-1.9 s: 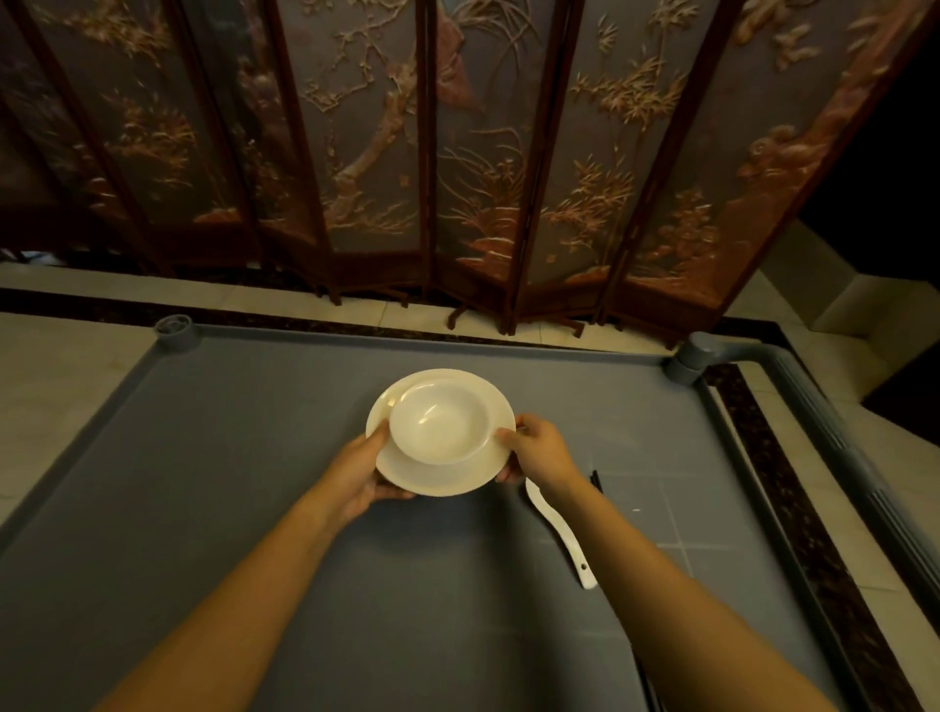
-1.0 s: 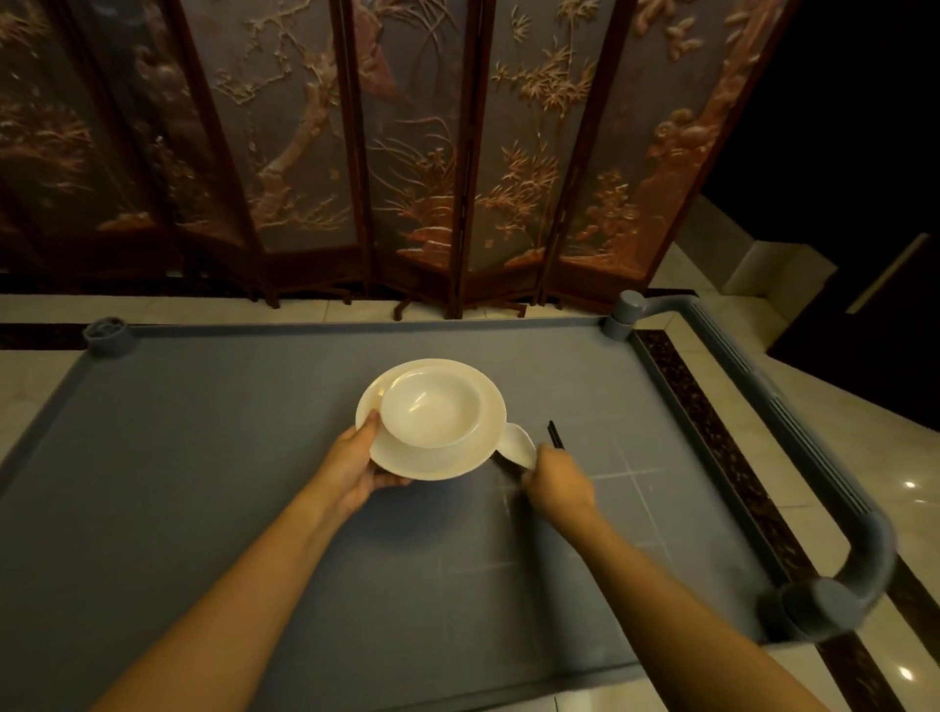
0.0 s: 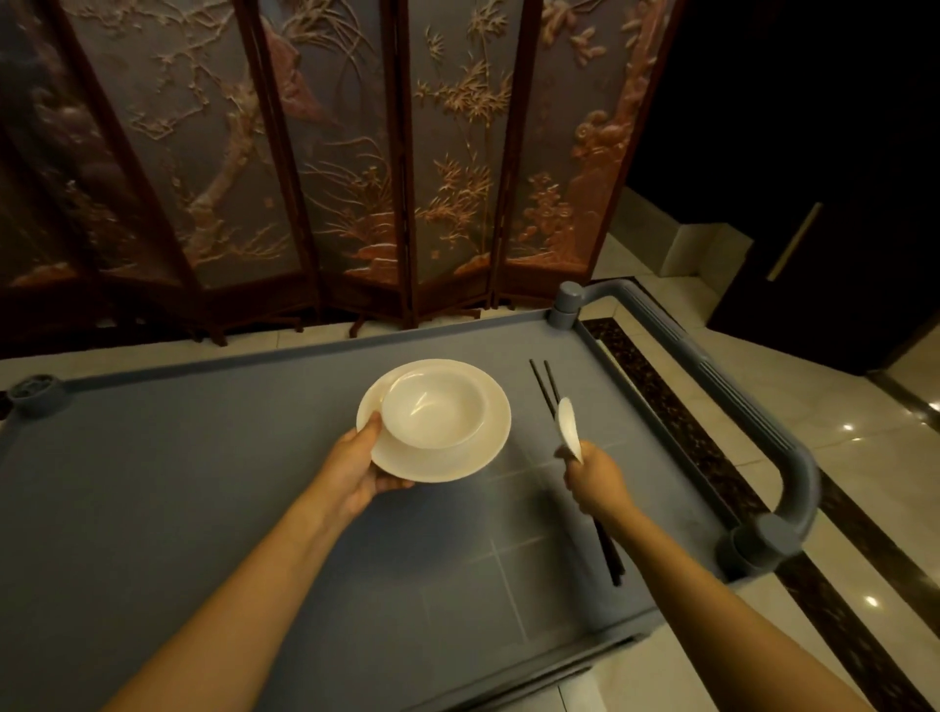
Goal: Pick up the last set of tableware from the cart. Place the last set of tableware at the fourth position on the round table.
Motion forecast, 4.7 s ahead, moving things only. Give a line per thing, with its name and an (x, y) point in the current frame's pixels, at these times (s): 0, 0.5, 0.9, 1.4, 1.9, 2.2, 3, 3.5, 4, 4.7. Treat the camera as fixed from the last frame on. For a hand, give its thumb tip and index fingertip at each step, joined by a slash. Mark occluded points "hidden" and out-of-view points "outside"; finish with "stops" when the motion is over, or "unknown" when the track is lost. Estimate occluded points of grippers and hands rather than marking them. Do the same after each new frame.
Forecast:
white plate with white bowl on it: (433, 420) (645, 417) outside outside outside outside hidden hidden hidden hidden
white ceramic soup spoon: (571, 437) (784, 408) outside outside outside outside hidden hidden hidden hidden
pair of black chopsticks: (577, 473) (754, 452) outside outside outside outside hidden hidden hidden hidden
left hand: (388, 407)/(402, 409) (594, 384)/(601, 387) (891, 415)/(873, 425) outside outside outside unknown
right hand: (567, 455)/(558, 453) (735, 409)/(724, 433) outside outside outside outside unknown

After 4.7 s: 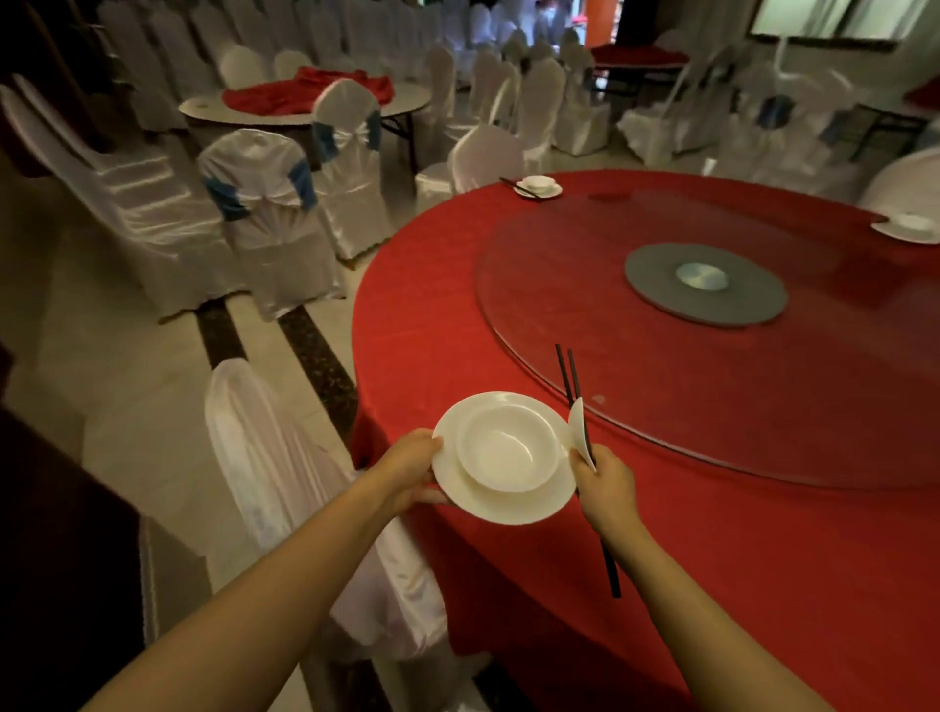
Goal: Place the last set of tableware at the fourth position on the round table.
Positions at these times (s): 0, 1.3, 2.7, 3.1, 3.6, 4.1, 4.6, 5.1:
white plate with white bowl on it: (505, 457) (489, 464) (469, 430) stops
white ceramic soup spoon: (582, 436) (525, 465) (550, 428) (550, 438) (542, 450) stops
pair of black chopsticks: (590, 471) (524, 483) (538, 421) (523, 438) (496, 460) stops
left hand: (443, 445)/(461, 445) (442, 427)/(454, 416) (486, 441)/(487, 462) (469, 469)/(477, 478) (450, 494)/(457, 497) (457, 492)/(462, 501) stops
right hand: (572, 453)/(570, 472) (515, 471)/(520, 480) (553, 414)/(531, 406) (542, 423)/(530, 425) (512, 447)/(524, 454) (516, 444)/(524, 452) stops

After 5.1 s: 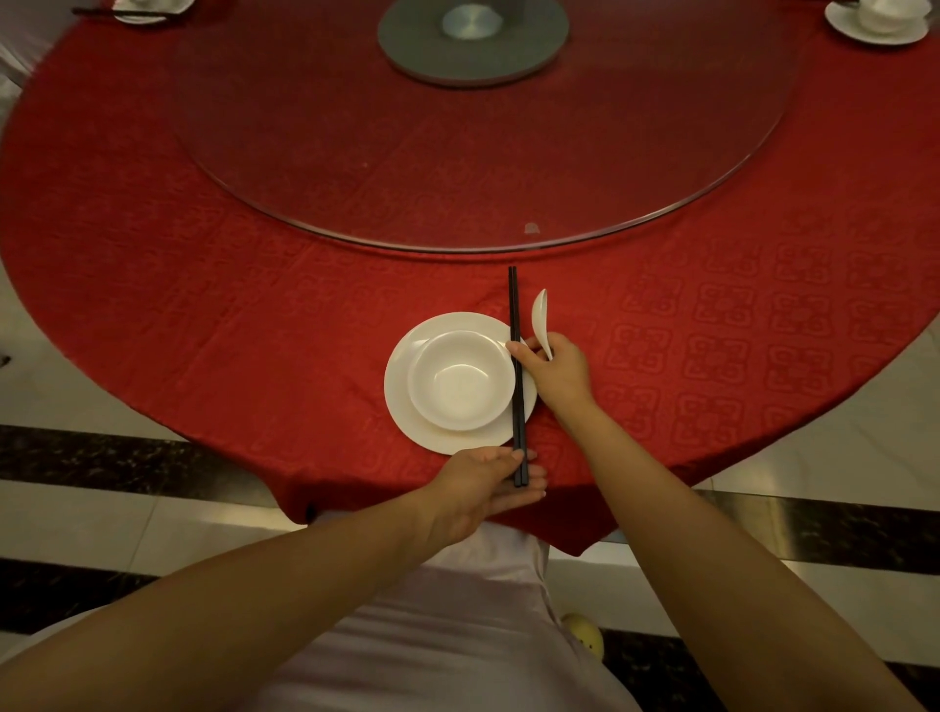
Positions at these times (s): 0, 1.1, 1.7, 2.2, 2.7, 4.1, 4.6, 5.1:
white ceramic soup spoon: (542, 327) (587, 314) (479, 381) (467, 374) (476, 369) (476, 371) (480, 364) (487, 372)
pair of black chopsticks: (517, 376) (514, 376) (514, 376) (514, 376) (514, 376) (513, 386) (514, 387) (518, 397)
left hand: (526, 454)/(542, 460) (465, 452)/(466, 472) (417, 374)/(417, 374) (413, 368)/(414, 367) (379, 347)/(387, 349) (398, 352)/(399, 358) (398, 356)/(403, 354) (404, 359)/(412, 360)
right hand: (509, 342)/(523, 350) (569, 319)/(565, 329) (505, 374)/(493, 354) (493, 363)/(475, 341) (535, 324)/(532, 303) (535, 360)/(525, 373) (535, 368)/(528, 370) (541, 373)/(535, 384)

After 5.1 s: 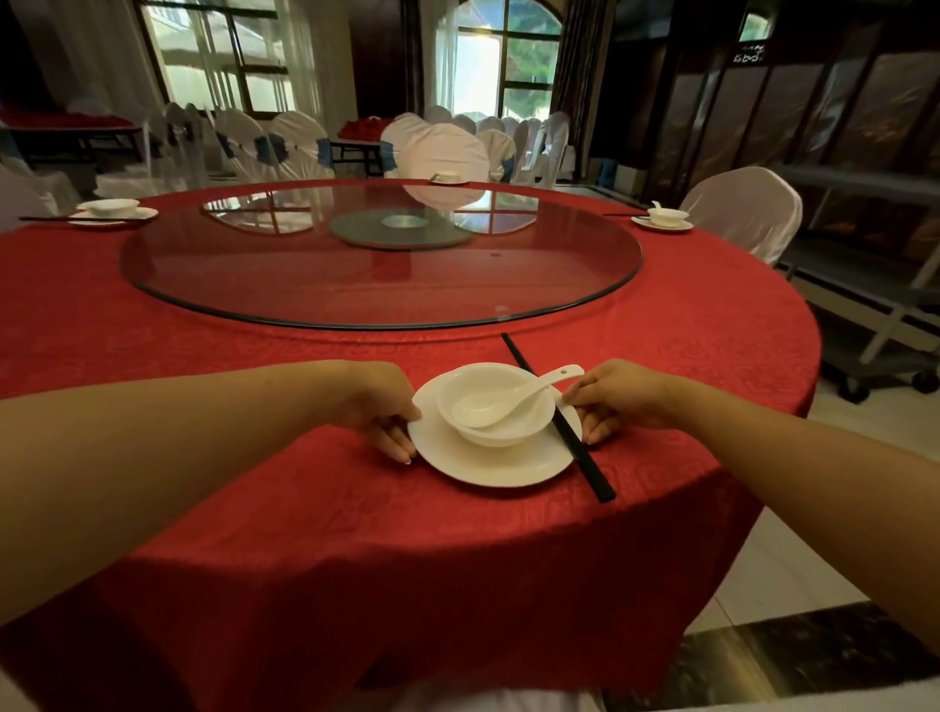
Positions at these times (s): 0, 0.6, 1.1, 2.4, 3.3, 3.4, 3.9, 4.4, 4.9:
pair of black chopsticks: (555, 415) (555, 416) (553, 416) (538, 405) stops
left hand: (415, 412)/(417, 424) (416, 414)/(417, 432) (410, 418)/(420, 417) (670, 309)/(618, 301) (799, 266)/(780, 279) (794, 245)/(778, 257) (784, 211)/(778, 218) (725, 202)/(712, 211) (678, 226)/(675, 228)
right hand: (564, 403)/(561, 415) (565, 395)/(561, 415) (568, 402)/(560, 417) (772, 336)/(771, 327) (875, 265)/(857, 262) (863, 246)/(849, 246) (828, 198)/(816, 208) (758, 180)/(764, 188) (675, 183)/(675, 194)

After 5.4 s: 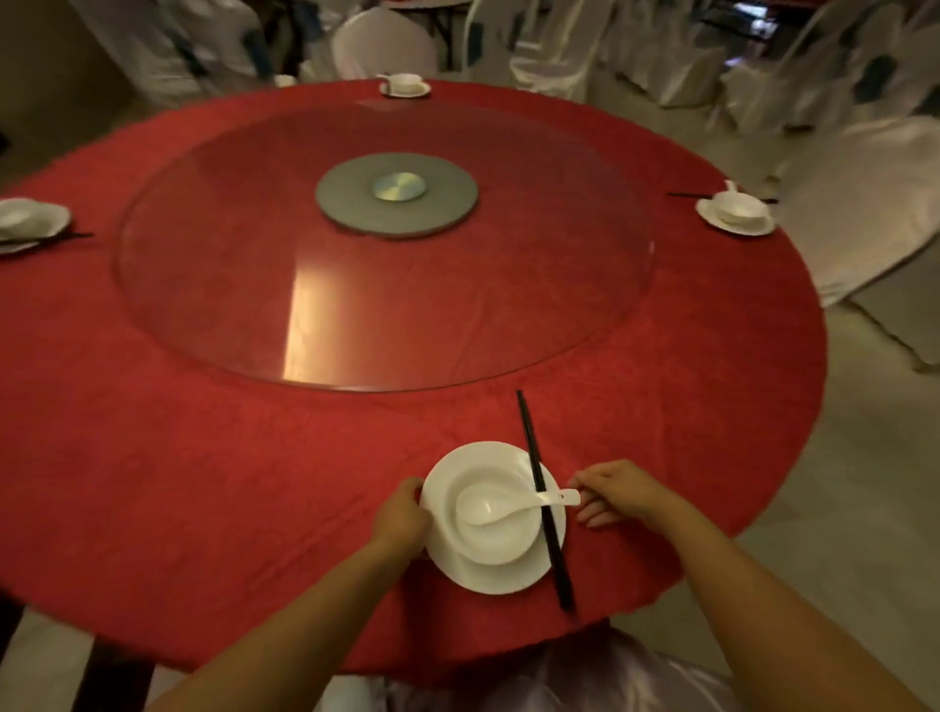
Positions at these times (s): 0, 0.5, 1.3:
right hand: (580, 477)/(571, 494) (562, 489)/(550, 501) (557, 495)/(552, 504)

